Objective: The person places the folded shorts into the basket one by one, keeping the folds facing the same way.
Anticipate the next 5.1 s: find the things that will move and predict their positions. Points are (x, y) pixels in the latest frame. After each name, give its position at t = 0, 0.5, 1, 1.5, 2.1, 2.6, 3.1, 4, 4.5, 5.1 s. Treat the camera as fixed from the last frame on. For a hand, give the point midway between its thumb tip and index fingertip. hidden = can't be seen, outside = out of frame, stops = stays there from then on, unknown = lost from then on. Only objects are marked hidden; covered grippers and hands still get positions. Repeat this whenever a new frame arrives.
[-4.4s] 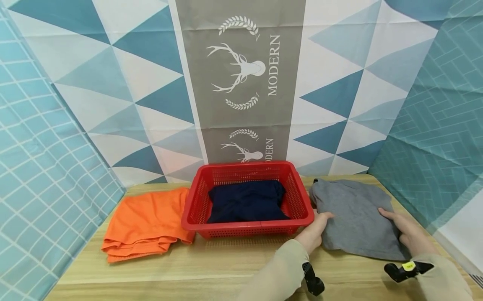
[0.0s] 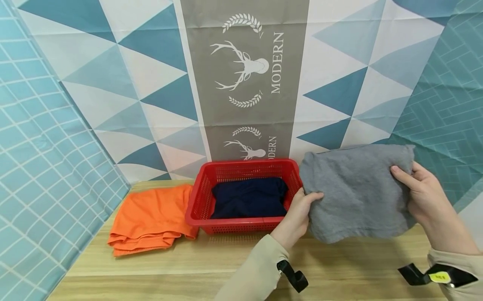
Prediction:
folded gray shorts: (358, 191) (341, 189) (326, 186) (314, 183) (294, 180) (281, 181) (270, 182) (253, 181) (250, 184) (249, 188)
left hand: (317, 188) (304, 184) (289, 180) (278, 175) (259, 172) (247, 172) (236, 172) (223, 171) (222, 176) (221, 185)

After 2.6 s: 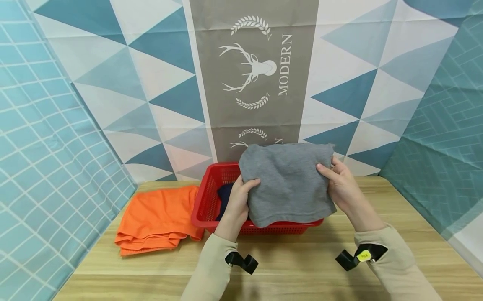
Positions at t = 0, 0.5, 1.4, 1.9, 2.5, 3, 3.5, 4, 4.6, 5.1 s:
folded gray shorts: (288, 183) (277, 184) (259, 183) (257, 186) (255, 189) (255, 191) (255, 191) (254, 191) stops
left hand: (253, 174) (243, 174) (229, 173) (228, 177) (227, 186) (226, 191) (222, 180) (234, 183) (233, 191) (231, 194)
right hand: (314, 158) (300, 160) (280, 167) (277, 173) (276, 183) (276, 187) (282, 181) (265, 183) (261, 190) (260, 191)

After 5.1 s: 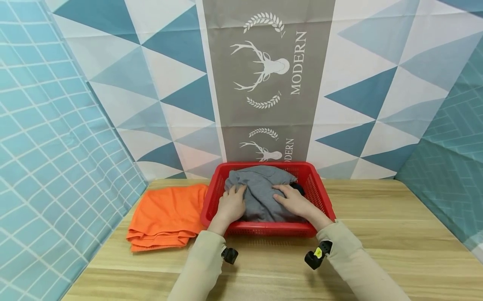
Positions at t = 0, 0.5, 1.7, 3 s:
left hand: (240, 194) (236, 194) (204, 191) (172, 194)
right hand: (270, 192) (269, 191) (255, 197) (216, 239)

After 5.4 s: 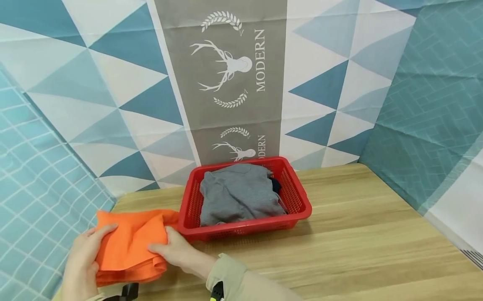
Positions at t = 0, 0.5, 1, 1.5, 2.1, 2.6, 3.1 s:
folded orange shorts: (134, 244) (127, 229) (146, 205) (199, 184) (236, 181) (240, 192) (239, 193)
right hand: (143, 244) (141, 226) (165, 200) (211, 176) (244, 175) (259, 183) (256, 186)

